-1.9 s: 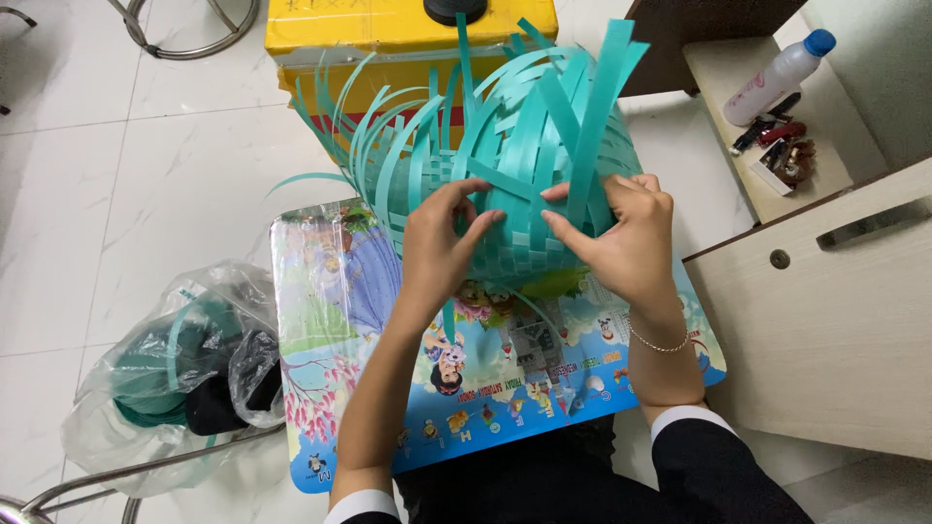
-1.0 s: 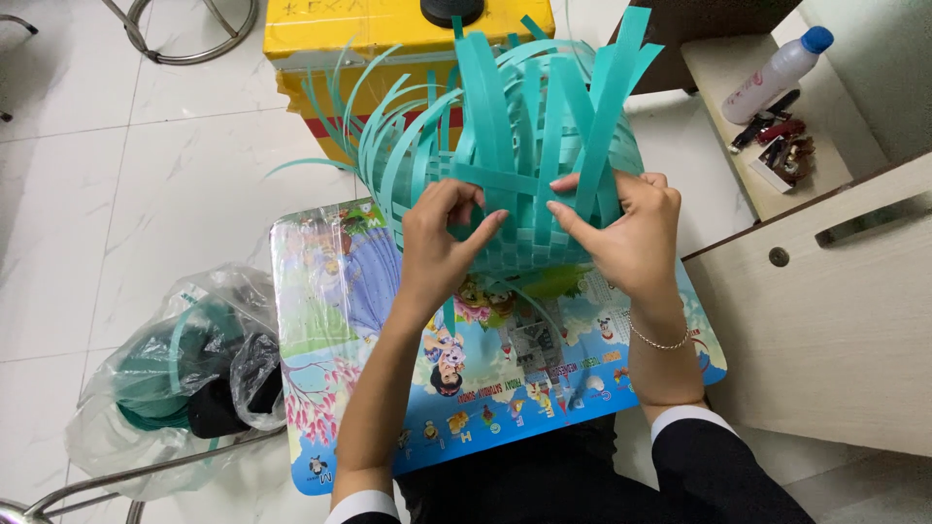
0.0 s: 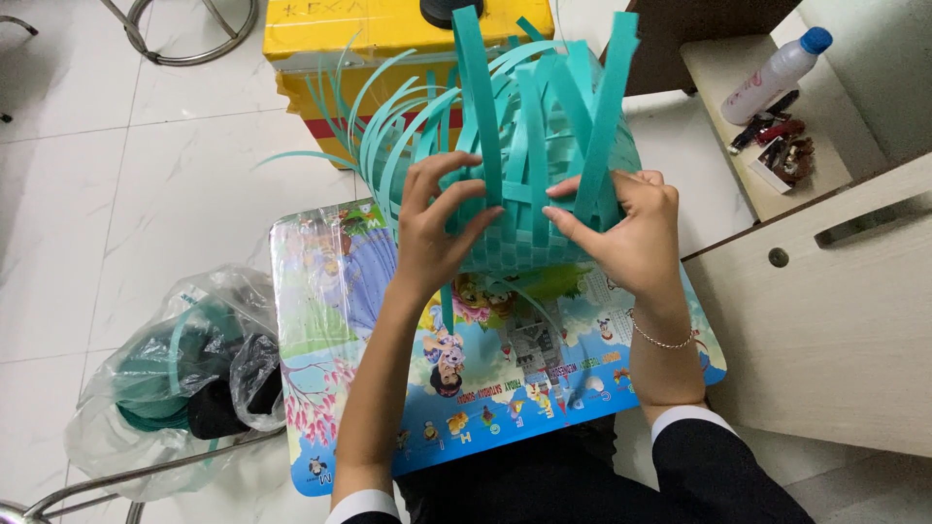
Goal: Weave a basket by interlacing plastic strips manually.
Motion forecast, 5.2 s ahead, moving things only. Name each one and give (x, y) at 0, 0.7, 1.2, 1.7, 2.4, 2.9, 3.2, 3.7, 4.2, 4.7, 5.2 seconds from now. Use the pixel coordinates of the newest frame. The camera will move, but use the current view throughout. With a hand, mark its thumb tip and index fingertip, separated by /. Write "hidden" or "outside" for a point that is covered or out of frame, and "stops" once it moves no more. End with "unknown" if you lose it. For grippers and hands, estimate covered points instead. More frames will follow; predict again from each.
left hand: (498, 202)/(487, 198) (473, 188)/(473, 176) (465, 187)/(463, 178) (475, 188)/(467, 182) (479, 186)/(474, 184) (482, 190)/(472, 158) (483, 188)/(476, 161) (482, 191)/(465, 164) (483, 188)/(472, 163) (477, 184)/(469, 172) (480, 184)/(472, 175)
right hand: (550, 206)/(555, 191) (587, 209)/(599, 191) (573, 212)/(588, 186) (581, 201)/(594, 177) (592, 196)/(604, 173) (591, 192)/(607, 166) (595, 182)/(603, 161) (597, 176)/(605, 157) (598, 172)/(608, 151) (595, 176)/(601, 156) (594, 179)/(597, 164)

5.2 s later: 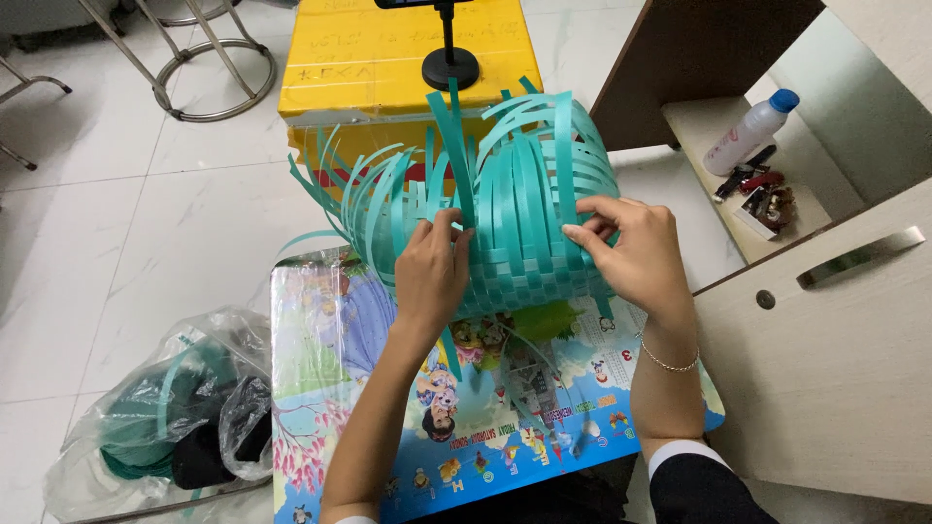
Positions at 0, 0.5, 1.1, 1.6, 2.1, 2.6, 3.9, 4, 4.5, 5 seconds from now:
teal woven plastic strip basket: (489, 213) (489, 213) (489, 212) (490, 212) (482, 216) stops
left hand: (469, 230)/(462, 222) (471, 233)/(465, 225) (475, 239)/(468, 229) (476, 239)/(469, 222) (466, 233)/(455, 214) (464, 235)/(453, 195) (516, 272)/(499, 226) (518, 270)/(499, 222) (518, 267)/(490, 217) (505, 260)/(471, 212)
right hand: (572, 226)/(574, 212) (572, 228)/(574, 215) (568, 230)/(575, 216) (565, 230)/(572, 221) (579, 248)/(580, 209) (581, 226)/(587, 210) (543, 274)/(537, 270) (547, 281)/(538, 276) (532, 277)/(522, 274) (541, 253)/(544, 206)

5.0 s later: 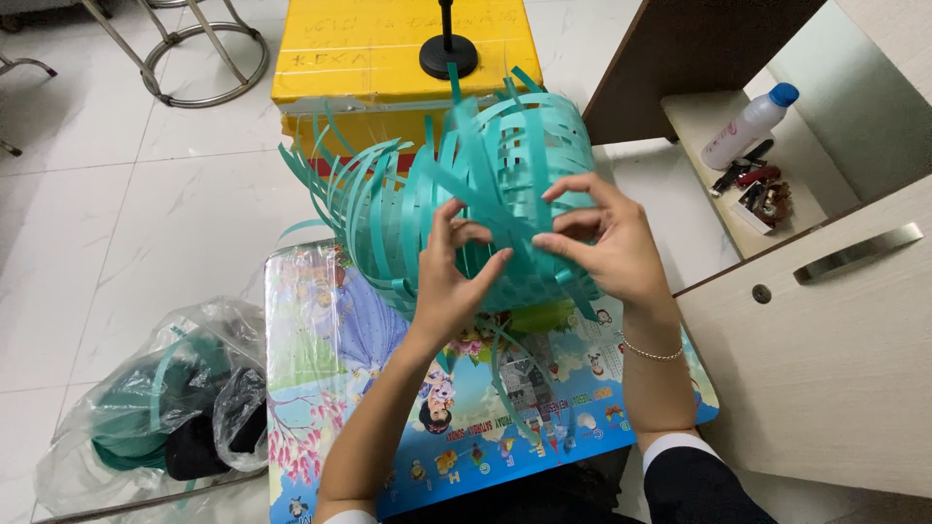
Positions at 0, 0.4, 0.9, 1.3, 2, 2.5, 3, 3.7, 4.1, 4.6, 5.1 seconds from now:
teal woven plastic strip basket: (475, 208) (478, 205) (478, 206) (475, 206) (476, 208) (471, 209) (477, 208) (492, 201) (486, 208) (482, 221) (479, 233)
left hand: (505, 250)/(470, 201) (512, 259)/(511, 238) (514, 252)/(507, 238) (506, 245)/(496, 233) (517, 245)/(476, 218) (503, 239)/(481, 218) (506, 243)/(503, 242) (523, 268)/(508, 272) (517, 265)/(510, 267) (518, 275)/(509, 278) (519, 284)/(510, 287)
right hand: (541, 244)/(546, 195) (541, 232)/(564, 163) (540, 252)/(536, 219) (526, 269)/(523, 222) (520, 242)/(532, 223) (534, 257)/(556, 250) (523, 241)/(539, 231) (571, 192)/(591, 187) (569, 212)/(594, 174) (554, 249)/(610, 183) (535, 308)/(565, 212)

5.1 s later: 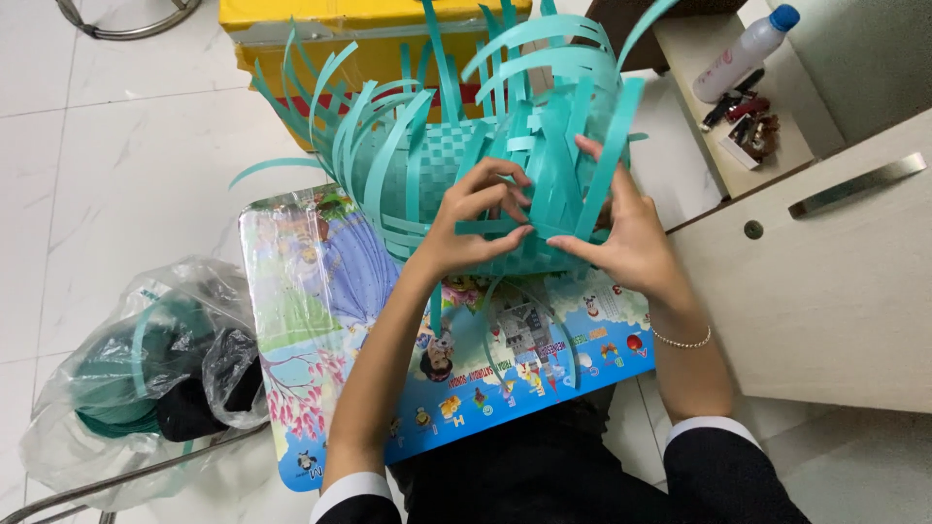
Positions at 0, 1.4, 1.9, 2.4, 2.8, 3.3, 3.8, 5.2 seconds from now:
teal woven plastic strip basket: (488, 163) (504, 163) (508, 164) (512, 163) (514, 166) (517, 167) (513, 163) (509, 161)
left hand: (532, 218)/(522, 221) (562, 218)/(541, 164) (564, 230)/(546, 174) (553, 194)/(549, 175) (539, 222)/(530, 216) (528, 239)/(528, 237) (527, 247)/(537, 243) (525, 254)/(534, 250)
right hand: (548, 242)/(582, 136) (566, 221)/(591, 149) (573, 207)/(609, 138) (574, 218)/(600, 145) (609, 229)/(647, 182) (583, 260)/(612, 243) (588, 269)/(612, 262) (587, 277)/(622, 279)

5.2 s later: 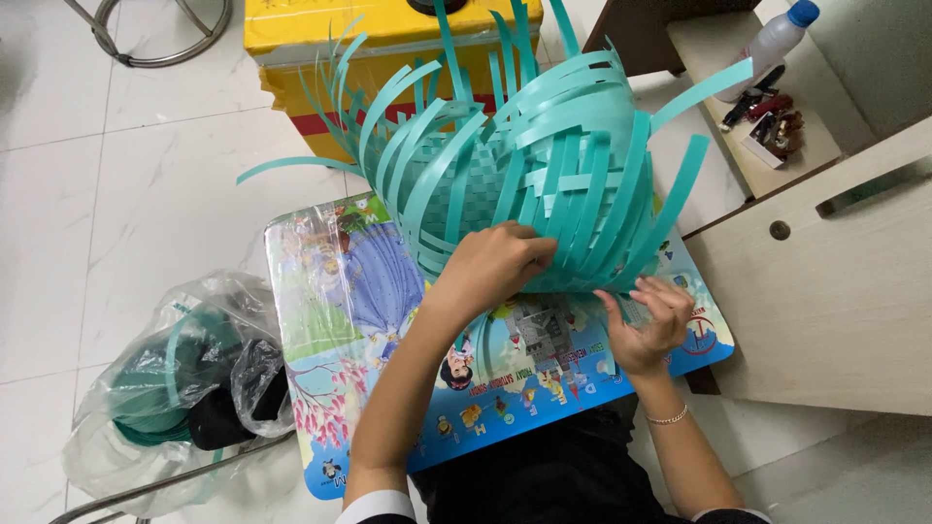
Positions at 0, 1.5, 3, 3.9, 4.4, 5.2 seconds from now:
left hand: (535, 270)/(544, 266) (537, 260)/(550, 254) (567, 278)/(553, 270) (573, 308)/(550, 282) (532, 263)/(539, 255) (540, 226)/(533, 225)
right hand: (600, 290)/(635, 291) (570, 272)/(565, 249) (600, 262)/(582, 264) (578, 266)/(572, 261) (580, 271)/(574, 268) (551, 267)/(554, 264)

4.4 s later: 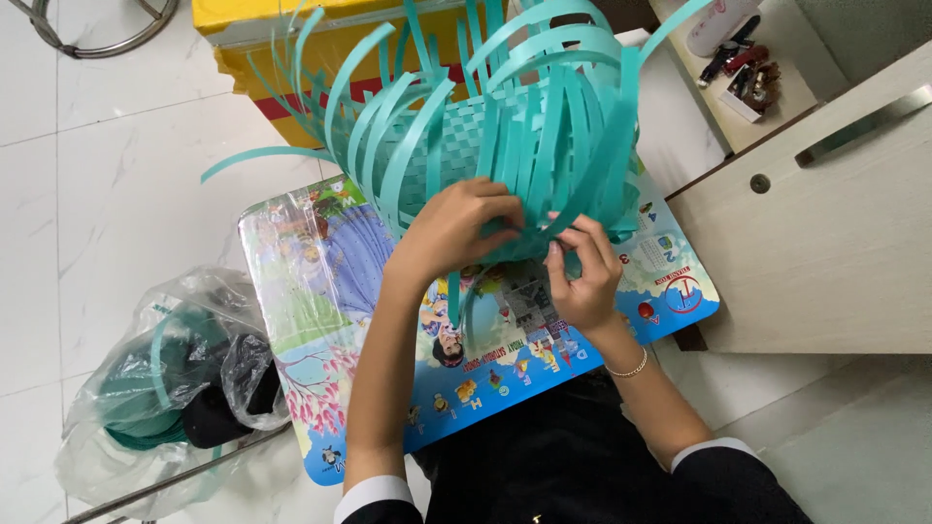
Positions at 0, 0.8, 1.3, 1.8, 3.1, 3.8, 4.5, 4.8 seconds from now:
left hand: (511, 236)/(518, 228) (517, 197)/(509, 197) (525, 203)/(526, 176) (518, 199)/(504, 166) (499, 253)/(506, 244) (507, 239)/(518, 231) (520, 235)/(521, 224) (503, 200)/(507, 193)
right hand: (561, 241)/(555, 238) (531, 240)/(534, 235) (531, 244)/(533, 245) (530, 243)/(534, 244) (544, 236)/(545, 241) (541, 232)/(537, 231) (522, 240)/(534, 234) (524, 237)/(534, 235)

